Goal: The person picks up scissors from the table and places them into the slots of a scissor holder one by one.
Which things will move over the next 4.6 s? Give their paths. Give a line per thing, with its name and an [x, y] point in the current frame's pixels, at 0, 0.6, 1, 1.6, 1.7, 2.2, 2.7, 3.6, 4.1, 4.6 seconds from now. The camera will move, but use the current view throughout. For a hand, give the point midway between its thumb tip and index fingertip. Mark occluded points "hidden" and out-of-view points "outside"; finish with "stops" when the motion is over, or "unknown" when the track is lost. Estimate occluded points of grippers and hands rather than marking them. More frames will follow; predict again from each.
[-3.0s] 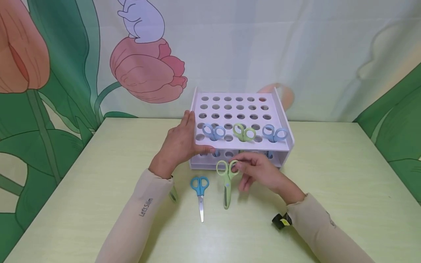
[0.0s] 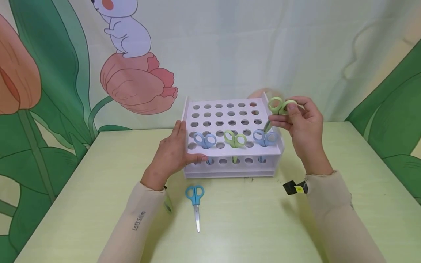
light green scissors: [275, 114] [264, 122] [260, 126] [258, 127] stops
left hand: [196, 139] [196, 139] [196, 138] [196, 139] [196, 139] [196, 139] [196, 139] [191, 133] stops
right hand: [281, 105] [269, 113] [263, 119] [262, 122] [263, 122] [268, 118] [267, 114] [236, 135] [215, 155] [207, 169]

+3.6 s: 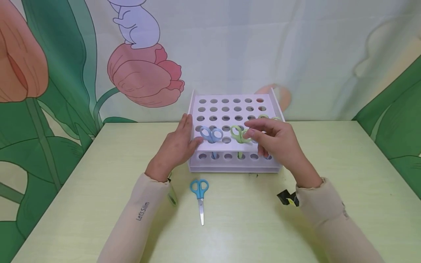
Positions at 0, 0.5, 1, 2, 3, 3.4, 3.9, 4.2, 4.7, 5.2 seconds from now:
teal-handled scissors: [201, 199] [201, 199] [201, 199] [200, 202] [201, 189] [209, 178] [230, 140] [243, 118] [247, 107] [244, 120]
right hand: [244, 131] [221, 150] [212, 164] [203, 186] [205, 171] [210, 160] [237, 129] [254, 107] [255, 100] [247, 111]

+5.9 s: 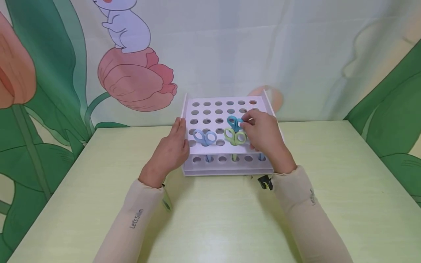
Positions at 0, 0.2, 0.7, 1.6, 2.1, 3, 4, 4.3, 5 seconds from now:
light green scissors: [166, 199] [166, 199] [166, 199] [166, 199] [166, 199] [163, 189] [172, 175] [175, 155] [197, 126]
left hand: [188, 130] [188, 130] [188, 130] [184, 127] [171, 141] [158, 175] [166, 164] [166, 150] [172, 119]
right hand: [239, 124] [238, 124] [242, 121] [264, 131] stops

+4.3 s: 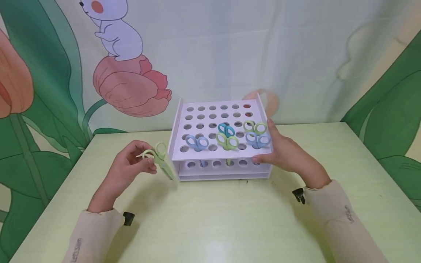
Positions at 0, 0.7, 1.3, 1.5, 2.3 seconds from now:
light green scissors: [162, 161] [174, 136] [192, 122] [195, 125] [199, 132]
left hand: [159, 155] [163, 125] [183, 114] [188, 116] [193, 125]

